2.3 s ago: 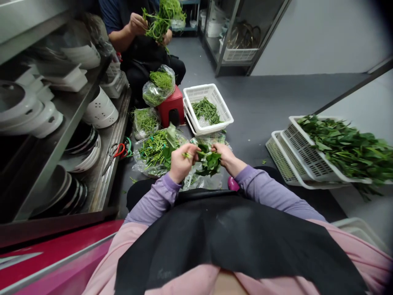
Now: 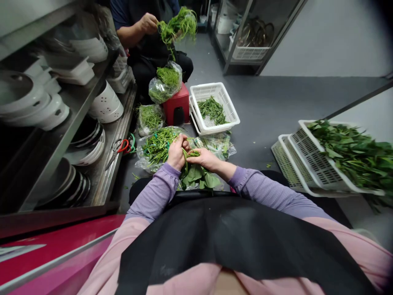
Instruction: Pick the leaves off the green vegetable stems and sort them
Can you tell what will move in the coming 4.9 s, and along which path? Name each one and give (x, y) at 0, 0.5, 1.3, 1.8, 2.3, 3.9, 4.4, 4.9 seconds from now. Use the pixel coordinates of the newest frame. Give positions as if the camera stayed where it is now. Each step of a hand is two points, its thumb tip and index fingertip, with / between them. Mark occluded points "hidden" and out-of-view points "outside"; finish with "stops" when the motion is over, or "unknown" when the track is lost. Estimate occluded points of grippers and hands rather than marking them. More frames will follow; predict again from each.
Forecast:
bunch of broad green leaves: (198, 174) (201, 170) (200, 166) (205, 177) (206, 177) (369, 148) hidden hidden
small clear plastic bag: (212, 185) (212, 185) (212, 185) (212, 185) (212, 185) (212, 185) (212, 185) (206, 180)
left hand: (183, 132)/(186, 139) (187, 134)/(187, 143) (174, 127)/(178, 136) (183, 134)/(186, 140) (187, 142)/(186, 143) unknown
right hand: (187, 160)/(186, 158) (193, 150)/(193, 154) (194, 154)/(196, 156) (193, 159)/(191, 161) (194, 157)/(193, 161) (346, 144)/(344, 150) unknown

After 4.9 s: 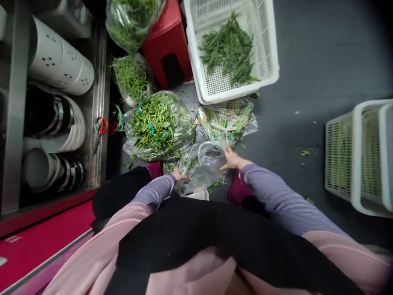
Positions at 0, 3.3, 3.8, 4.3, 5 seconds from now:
small clear plastic bag: (201, 166) (133, 126) (139, 135) (136, 135) (117, 144)
large plastic bag of stem scraps: (158, 125) (158, 125) (168, 127) (156, 128) (123, 123)
left hand: (194, 168)/(189, 169) (157, 138)/(160, 134) (134, 152)/(133, 145) (144, 175)/(145, 174) (116, 161)/(123, 164)
right hand: (222, 171)/(219, 154) (151, 131)/(144, 126) (158, 135)/(152, 133) (160, 142)/(148, 131) (161, 159)/(158, 157)

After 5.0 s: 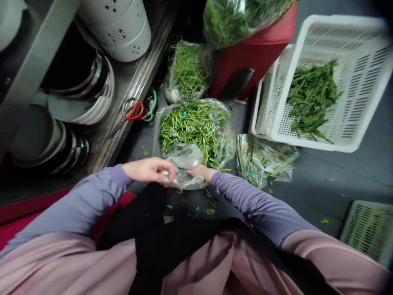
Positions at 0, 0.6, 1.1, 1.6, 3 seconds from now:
small clear plastic bag: (183, 162) (188, 156) stops
large plastic bag of stem scraps: (195, 134) (206, 138) (191, 140) stops
left hand: (174, 186)/(173, 186) (207, 118)/(204, 108) (188, 144)/(191, 138) (187, 139)/(192, 135) (189, 92)/(192, 92)
right hand: (188, 174)/(183, 169) (219, 136)/(216, 126) (215, 126)/(216, 124) unknown

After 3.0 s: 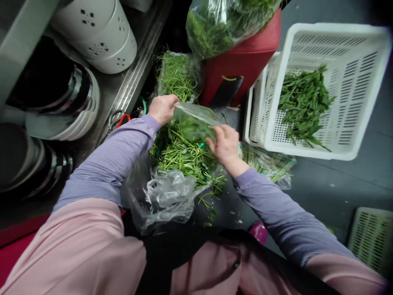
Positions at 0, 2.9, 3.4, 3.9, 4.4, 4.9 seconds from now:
large plastic bag of stem scraps: (181, 156) (144, 144) (148, 144) stops
handful of vegetable scraps: hidden (215, 188) (215, 188) (215, 188) (215, 188) (207, 192)
left hand: (175, 105)/(179, 105) (191, 183)/(189, 170) unknown
right hand: (211, 137)/(215, 126) (201, 214)/(200, 169) (279, 264)/(276, 233) (237, 195)/(225, 184) (223, 167)/(218, 157) (214, 198)/(209, 186)

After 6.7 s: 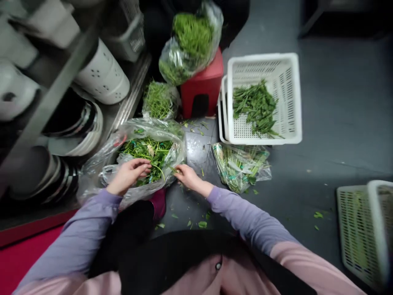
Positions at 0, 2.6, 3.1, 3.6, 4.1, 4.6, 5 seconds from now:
large plastic bag of stem scraps: (142, 157) (124, 141) stops
bundle of long green stalks: hidden hidden hidden (180, 15) (190, 34) (201, 13) (210, 9)
tangle of thin green shoots: (193, 36) (193, 36) (191, 48) (190, 57) (195, 69) (195, 55) (200, 59)
left hand: (150, 167)/(152, 164) (158, 44)/(159, 58) unknown
right hand: (176, 175)/(176, 169) (285, 191)/(277, 190) unknown

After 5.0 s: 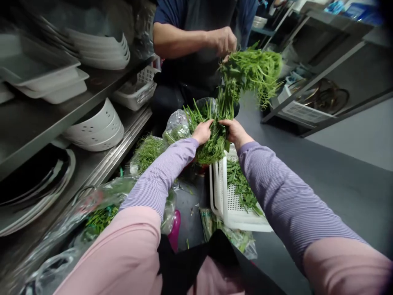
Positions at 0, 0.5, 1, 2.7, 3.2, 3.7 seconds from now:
bundle of long green stalks: (225, 119) (226, 122) (240, 121) (290, 131) outside hidden
tangle of thin green shoots: (208, 141) (207, 140) (212, 140) (200, 126) (204, 129) (206, 128)
left hand: (207, 129)/(214, 120) (210, 128)/(214, 118) (215, 124)/(210, 128) (217, 137)/(220, 138) unknown
right hand: (219, 121)/(220, 120) (219, 124)/(220, 121) (234, 122)/(237, 118) (296, 124)/(294, 125) (380, 153)/(384, 133) unknown

